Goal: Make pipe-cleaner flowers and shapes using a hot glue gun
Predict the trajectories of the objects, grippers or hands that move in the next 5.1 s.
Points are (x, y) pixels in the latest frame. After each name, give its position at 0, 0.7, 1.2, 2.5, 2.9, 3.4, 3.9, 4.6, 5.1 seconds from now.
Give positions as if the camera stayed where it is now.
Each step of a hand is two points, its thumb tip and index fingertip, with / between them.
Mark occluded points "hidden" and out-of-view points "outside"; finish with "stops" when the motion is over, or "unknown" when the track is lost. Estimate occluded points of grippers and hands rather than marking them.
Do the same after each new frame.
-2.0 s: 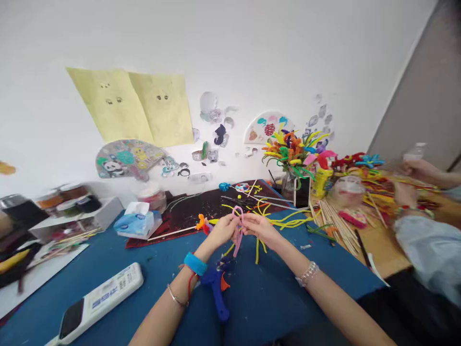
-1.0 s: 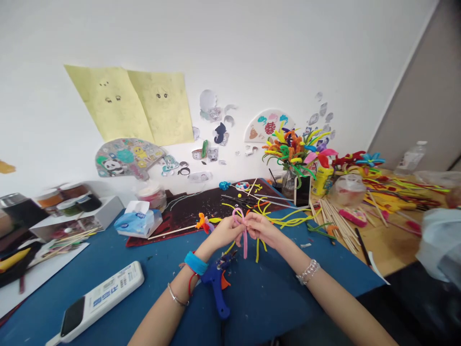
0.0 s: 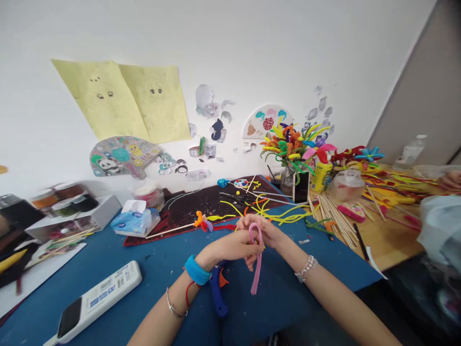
pink pipe cleaner: (259, 257) (261, 264) (260, 262) (225, 197) (223, 192) (223, 193) (221, 189) (219, 190) (211, 188)
left hand: (263, 251)/(254, 264) (265, 259)/(254, 269) (263, 256)/(255, 265) (231, 195)/(239, 200) (227, 194)/(235, 200) (225, 194)/(234, 197) (223, 192)/(228, 201) (222, 191)/(226, 201) (219, 192)/(215, 204)
right hand: (259, 224)/(248, 229) (261, 232)/(256, 239) (257, 228)/(256, 236) (226, 170)/(224, 176) (220, 172)/(220, 178) (222, 173)/(224, 180) (220, 171)/(221, 180) (217, 173)/(217, 181) (213, 191)/(207, 196)

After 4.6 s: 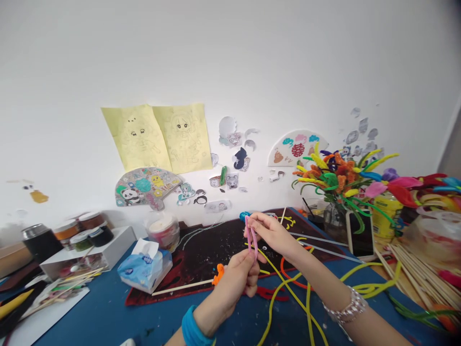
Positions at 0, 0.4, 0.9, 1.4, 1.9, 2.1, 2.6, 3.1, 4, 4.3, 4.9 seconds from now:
pink pipe cleaner: (252, 244) (241, 241) (251, 252) (244, 245) (248, 246) (251, 247) (248, 244) stops
left hand: (258, 249)/(263, 262) (254, 251)/(247, 269) (256, 257)/(252, 272) (252, 254)/(253, 272) (246, 259)/(246, 258) (250, 257)/(251, 267) (245, 253)/(239, 259) (242, 251)/(237, 257) (244, 256)/(242, 263) stops
right hand: (250, 220)/(248, 229) (246, 249)/(235, 253) (248, 227)/(246, 234) (252, 230)/(249, 234) (243, 235)/(254, 251) (252, 221)/(266, 237) (258, 238)/(258, 243) (256, 229)/(259, 237) (254, 228)/(251, 229) (252, 227)/(248, 227) (252, 229)/(246, 226)

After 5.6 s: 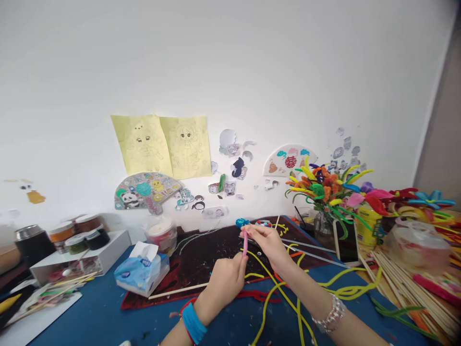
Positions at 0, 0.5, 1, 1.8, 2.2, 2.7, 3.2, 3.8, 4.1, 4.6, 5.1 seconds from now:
pink pipe cleaner: (245, 247) (239, 247) (220, 237) (228, 247) (226, 246) (228, 248) (228, 245) (231, 237) (220, 259) (222, 253) (226, 249)
left hand: (244, 258)/(243, 270) (242, 245)/(242, 257) (221, 233)/(220, 242) (227, 237)/(230, 242) (227, 238)/(228, 241) (227, 238)/(230, 242) (229, 241)/(231, 243) (233, 240)/(236, 249) (221, 230)/(223, 238) (212, 230)/(211, 240) (206, 227)/(205, 230)
right hand: (248, 228)/(243, 229) (253, 225)/(249, 226) (246, 236)/(241, 235) (230, 262)/(230, 271) (231, 264)/(236, 274) (232, 266)/(237, 274) (231, 264)/(234, 273) (232, 264)/(235, 273) (227, 277)/(231, 289) (237, 273)/(246, 283) (242, 275)/(250, 284)

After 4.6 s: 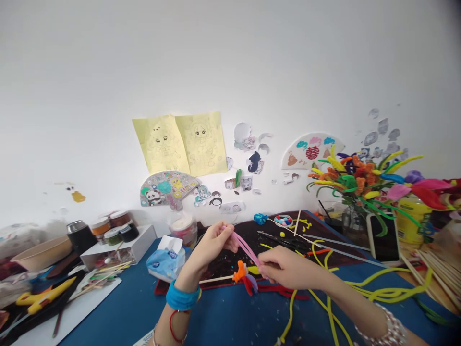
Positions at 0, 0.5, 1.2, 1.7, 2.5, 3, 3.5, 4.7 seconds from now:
pink pipe cleaner: (246, 248) (250, 244) (246, 243) (244, 251) (243, 250) (243, 262) (255, 263) (263, 244)
left hand: (235, 225)/(235, 235) (229, 222)/(228, 225) (228, 220)/(235, 220) (230, 219)/(232, 228) (226, 220)/(223, 231) (240, 224)/(246, 237) (249, 230)/(262, 255) (264, 241)/(263, 250)
right hand: (263, 268)/(274, 279) (269, 270)/(278, 279) (258, 270)/(265, 283) (255, 267)/(262, 280) (259, 250)/(260, 263) (262, 252)/(259, 261) (260, 250)/(260, 255) (270, 238)/(268, 245)

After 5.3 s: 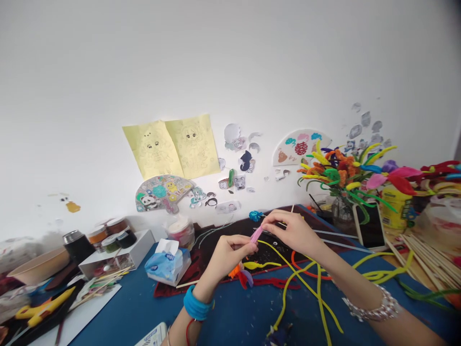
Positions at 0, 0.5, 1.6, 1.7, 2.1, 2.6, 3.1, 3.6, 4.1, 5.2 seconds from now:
pink pipe cleaner: (256, 235) (259, 231) (263, 238) (264, 239) (264, 242) (248, 232) (231, 226) (235, 234) (242, 238) (248, 230)
black scissors: (274, 238) (274, 238) (274, 238) (274, 238) (274, 238) (274, 238) (274, 238) (276, 237) (291, 245) (281, 275)
left hand: (256, 246)/(259, 250) (256, 242)/(258, 242) (262, 243)/(261, 261) (264, 246)/(263, 264) (265, 251)/(265, 268) (248, 240)/(248, 248) (238, 230)/(246, 230) (234, 229)/(244, 234) (240, 236)/(244, 234) (246, 235)/(247, 231)
right hand: (265, 224)/(264, 229) (269, 222)/(266, 227) (269, 226)/(266, 230) (268, 226)/(266, 231) (268, 227)/(267, 232) (261, 222)/(260, 225) (269, 238)/(272, 241) (283, 240)/(284, 235) (285, 237)/(287, 237) (295, 297)/(287, 303)

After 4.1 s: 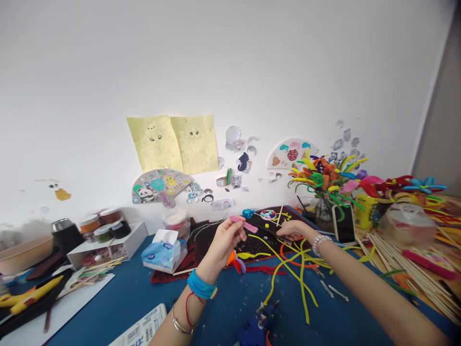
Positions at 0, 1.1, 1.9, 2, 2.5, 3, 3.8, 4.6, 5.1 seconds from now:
pink pipe cleaner: (244, 224) (248, 218) (252, 220) (249, 219) (251, 219) (251, 220) (263, 237) (257, 231) (250, 229)
black scissors: (281, 237) (276, 253) (280, 250) (279, 251) (280, 251) (280, 252) (289, 246) (290, 235) (266, 227)
left hand: (243, 221)/(246, 221) (248, 222)/(247, 220) (249, 224)/(249, 223) (247, 223)/(248, 222) (248, 223)/(248, 222) (246, 222)/(247, 223) (261, 235)/(262, 238) (252, 229)/(251, 229) (247, 223)/(251, 225)
right hand: (276, 231)/(277, 231) (286, 271)/(278, 279) (289, 273)/(278, 281) (288, 275)/(278, 283) (287, 275)/(277, 285) (291, 281)/(278, 290) (294, 274)/(281, 285) (275, 246)/(284, 252) (264, 234)/(260, 228)

